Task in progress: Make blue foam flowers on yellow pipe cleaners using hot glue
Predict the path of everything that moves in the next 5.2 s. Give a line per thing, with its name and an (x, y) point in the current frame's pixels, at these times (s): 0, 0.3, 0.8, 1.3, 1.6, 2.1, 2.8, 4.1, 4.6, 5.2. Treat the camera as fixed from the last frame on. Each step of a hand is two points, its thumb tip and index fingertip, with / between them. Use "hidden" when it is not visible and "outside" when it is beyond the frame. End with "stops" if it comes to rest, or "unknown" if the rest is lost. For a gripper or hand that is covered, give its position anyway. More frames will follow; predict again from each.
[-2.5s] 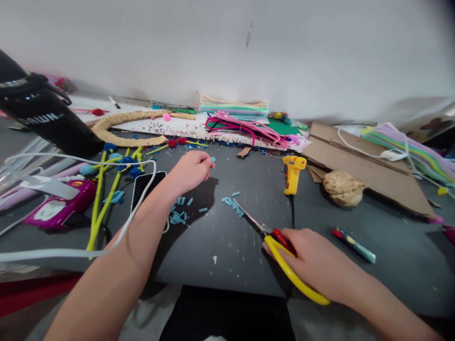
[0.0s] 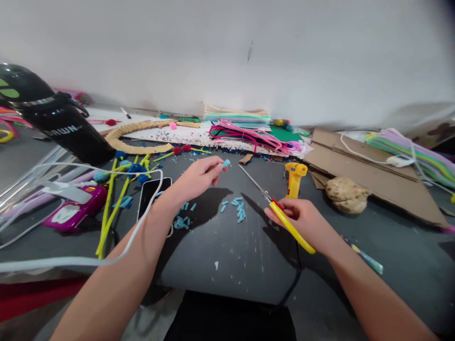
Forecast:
scissors with red and yellow handles: (277, 207) (274, 209) (270, 210) (268, 211) (267, 212) (267, 218) (272, 235) (242, 242) (244, 238) (286, 198)
bunch of light blue strips: (225, 165) (230, 165) (235, 164) (237, 167) (238, 168) (240, 171) (236, 192) (207, 164) (204, 160) (200, 146)
left hand: (225, 168)/(224, 175) (229, 167)/(225, 176) (233, 166)/(230, 177) (236, 168)/(236, 178) (237, 169)/(236, 178) (241, 173)/(238, 184) (238, 193)/(231, 206) (205, 167)/(204, 176) (204, 163)/(202, 172) (198, 151)/(199, 159)
right hand: (265, 216)/(276, 221) (263, 220)/(275, 223) (257, 217)/(274, 224) (255, 217)/(271, 224) (254, 218)/(271, 226) (256, 224)/(272, 235) (258, 236)/(276, 266) (247, 253)/(256, 242) (248, 249)/(259, 238) (287, 202)/(304, 213)

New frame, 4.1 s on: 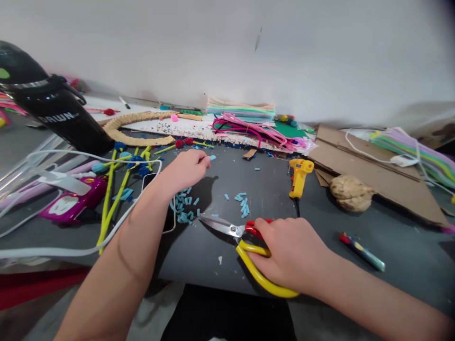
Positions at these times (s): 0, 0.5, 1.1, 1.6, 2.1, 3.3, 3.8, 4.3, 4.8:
scissors with red and yellow handles: (246, 238) (248, 234) (292, 194) (289, 202) (285, 198) (268, 200) (268, 203) (262, 231) (250, 259)
bunch of light blue strips: (211, 158) (208, 153) (205, 138) (223, 162) (229, 162) (238, 159) (239, 159) (237, 183) (234, 203)
left hand: (209, 161)/(207, 170) (208, 156)/(206, 166) (203, 143)/(204, 152) (221, 164)/(218, 172) (226, 164)/(224, 174) (234, 164)/(232, 175) (235, 165)/(232, 178) (237, 187)/(229, 198) (229, 211)/(223, 218)
right hand: (251, 248)/(260, 237) (253, 245)/(264, 234) (293, 199)/(309, 210) (288, 204)/(306, 212) (279, 208)/(293, 214) (257, 209)/(271, 214) (255, 212)/(272, 218) (249, 238)/(277, 293) (237, 257)/(260, 323)

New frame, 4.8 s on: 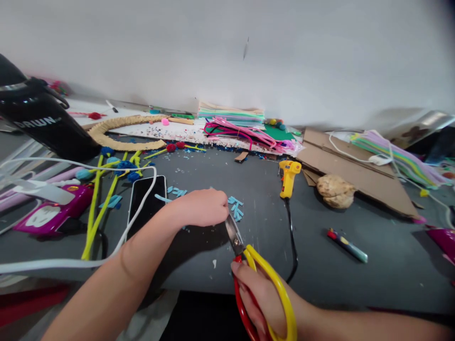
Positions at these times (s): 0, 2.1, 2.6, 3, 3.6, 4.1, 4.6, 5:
scissors with red and yellow handles: (244, 260) hidden (226, 163) (268, 190) (272, 195) (276, 203) (226, 243) (223, 235)
bunch of light blue strips: (227, 206) (118, 106) (123, 106) (145, 114) (151, 114) (152, 116) stops
small light blue cut piece: hidden hidden (187, 159) (223, 179) (226, 183) hidden hidden hidden
left hand: (223, 213)/(216, 220) (123, 105)/(144, 122) (129, 107)/(148, 124) (148, 112)/(163, 131) (155, 115)/(170, 131) (158, 114)/(171, 131) stops

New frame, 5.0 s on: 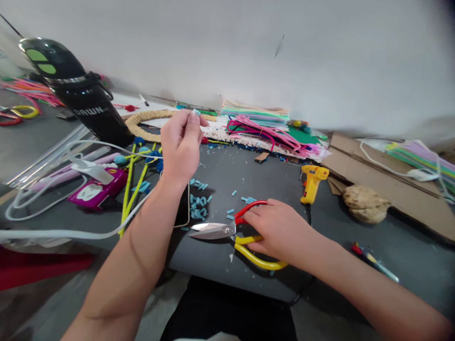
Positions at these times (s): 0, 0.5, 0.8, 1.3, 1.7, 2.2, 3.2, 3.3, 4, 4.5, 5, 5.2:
scissors with red and yellow handles: (241, 231) (237, 233) (236, 233) (257, 231) (295, 220) (347, 265) (339, 266) (322, 242) (305, 201) (305, 202) (296, 202) (293, 205)
bunch of light blue strips: (196, 113) (196, 113) (195, 113) (196, 113) (206, 117) (213, 121) (219, 125) (222, 126) (247, 154) (250, 158) (253, 152) (257, 152)
small light blue cut piece: (186, 229) (186, 229) (186, 229) (198, 226) (245, 205) hidden hidden hidden hidden hidden hidden hidden
small light blue cut piece: (272, 273) (272, 273) (272, 273) (272, 273) (272, 273) (272, 273) (269, 261) (257, 235) hidden hidden hidden hidden
left hand: (202, 110)/(208, 129) (201, 111)/(208, 130) (201, 111)/(208, 129) (201, 112)/(208, 130) (212, 116)/(216, 134) (217, 119)/(222, 135) (223, 124)/(225, 139) (226, 126)/(227, 142) (247, 156)/(242, 171) (243, 160)/(245, 164) (248, 156)/(245, 166) (252, 155)/(249, 167)
right hand: (248, 241)/(246, 224) (243, 243)/(243, 228) (242, 244)/(244, 230) (265, 242)/(261, 230) (302, 230)/(300, 217) (366, 270)/(341, 259) (359, 270)/(339, 264) (335, 249)/(320, 239) (298, 212)/(309, 210) (288, 209)/(306, 208) (281, 213)/(300, 211) (278, 213)/(296, 215)

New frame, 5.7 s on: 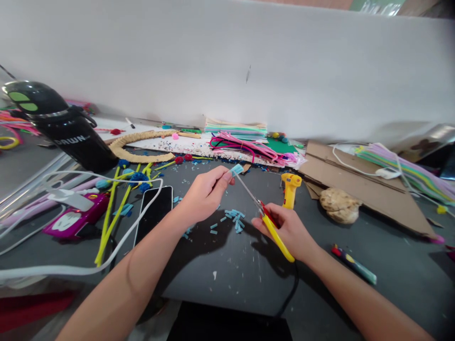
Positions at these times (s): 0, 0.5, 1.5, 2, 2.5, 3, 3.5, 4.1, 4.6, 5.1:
scissors with red and yellow handles: (267, 217) (266, 217) (266, 223) (253, 236) (261, 229) (262, 229) (263, 231) (266, 235) (268, 239) (269, 242)
bunch of light blue strips: (235, 171) (238, 175) (240, 179) (229, 191) (233, 184) (233, 188) (231, 188) (232, 192) (232, 194) (230, 201)
left hand: (231, 176)/(232, 185) (234, 178)/(235, 188) (237, 183)/(234, 196) (230, 191)/(222, 205) (232, 185)/(238, 166) (230, 189)/(244, 187) (232, 189)/(240, 190) (233, 192)/(241, 194) (236, 197)/(243, 199) (235, 205)/(239, 203)
right hand: (252, 224)/(269, 226) (251, 222)/(266, 226) (253, 227)/(269, 237) (241, 234)/(258, 268) (247, 227)/(267, 253) (250, 230)/(265, 248) (250, 232)/(266, 249) (253, 235)/(271, 257) (255, 238)/(279, 271) (256, 248)/(281, 270)

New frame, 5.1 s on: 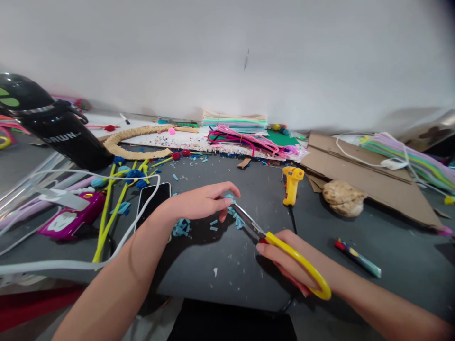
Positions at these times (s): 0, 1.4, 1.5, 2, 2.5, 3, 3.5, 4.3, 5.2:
scissors with red and yellow handles: (270, 239) (229, 164) (229, 163) (247, 175) (279, 204) (218, 181) (200, 181) (279, 217) (221, 213)
bunch of light blue strips: (229, 197) (122, 142) (128, 143) (124, 143) (131, 143) (120, 142) (123, 142) (141, 145) (138, 147)
left hand: (234, 201)/(238, 199) (146, 134)/(149, 132) (152, 137)/(153, 136) (151, 136)/(151, 135) (154, 136)/(156, 136) (147, 134)/(148, 135) (147, 136)/(148, 135) (164, 141)/(165, 139) (160, 141)/(163, 139)
right hand: (257, 244)/(283, 267) (232, 167)/(237, 160) (233, 167)/(237, 161) (251, 178)/(254, 175) (281, 212)/(282, 200) (220, 187)/(231, 182) (201, 188)/(210, 178) (285, 225)/(284, 214) (225, 219)/(237, 214)

